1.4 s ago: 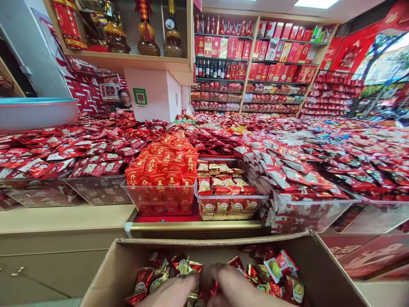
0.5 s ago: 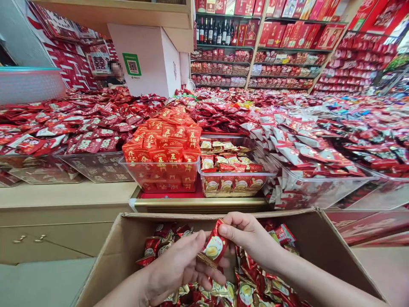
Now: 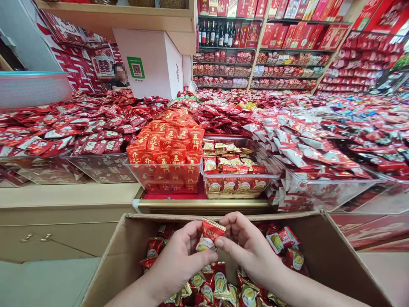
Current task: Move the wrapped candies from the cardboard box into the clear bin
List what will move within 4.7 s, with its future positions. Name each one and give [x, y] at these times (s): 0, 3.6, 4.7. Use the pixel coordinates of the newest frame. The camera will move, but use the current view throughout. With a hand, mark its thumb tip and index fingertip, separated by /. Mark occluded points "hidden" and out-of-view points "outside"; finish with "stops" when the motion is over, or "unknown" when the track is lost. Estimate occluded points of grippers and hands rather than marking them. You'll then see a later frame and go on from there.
red and gold wrapped durian candy: hidden [202, 259] [209, 243]
left hand: [219, 255]/[220, 226] [195, 280]/[207, 254] [218, 259]/[221, 232]
right hand: [217, 241]/[220, 230] [215, 279]/[214, 280] [215, 228]/[221, 238]

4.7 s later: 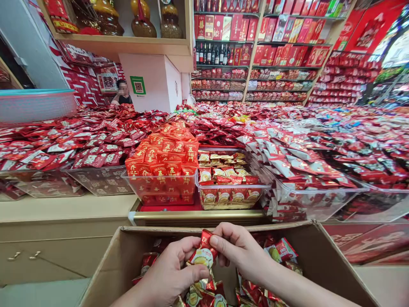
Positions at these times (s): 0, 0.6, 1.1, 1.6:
red and gold wrapped durian candy: [203, 254] [205, 255] [197, 250] [214, 208]
left hand: [212, 271]/[216, 243] [205, 271]/[212, 237] [202, 239]/[209, 237] [189, 229]/[203, 247]
right hand: [210, 239]/[215, 250] [211, 235]/[215, 246] [202, 263]/[202, 260] [230, 222]/[226, 222]

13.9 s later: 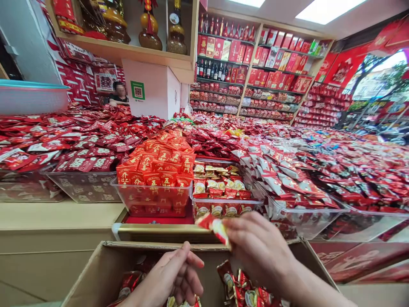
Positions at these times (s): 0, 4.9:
right hand: [232, 243]/[224, 236] outside

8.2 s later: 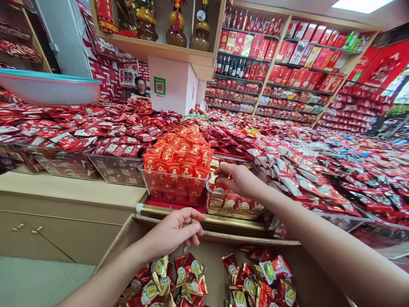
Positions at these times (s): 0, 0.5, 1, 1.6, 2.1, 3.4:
red and gold wrapped durian candy: hidden hidden hidden hidden [212, 273] [217, 253]
left hand: [203, 225]/[205, 222] [203, 226]/[205, 223] [204, 225]/[207, 223] [204, 225]/[207, 222] [212, 238]/[215, 232] unknown
right hand: [219, 180]/[215, 176] [217, 183]/[214, 183] [208, 299]/[201, 287] outside/[184, 306] [212, 269]/[213, 268] [221, 261]/[217, 235]

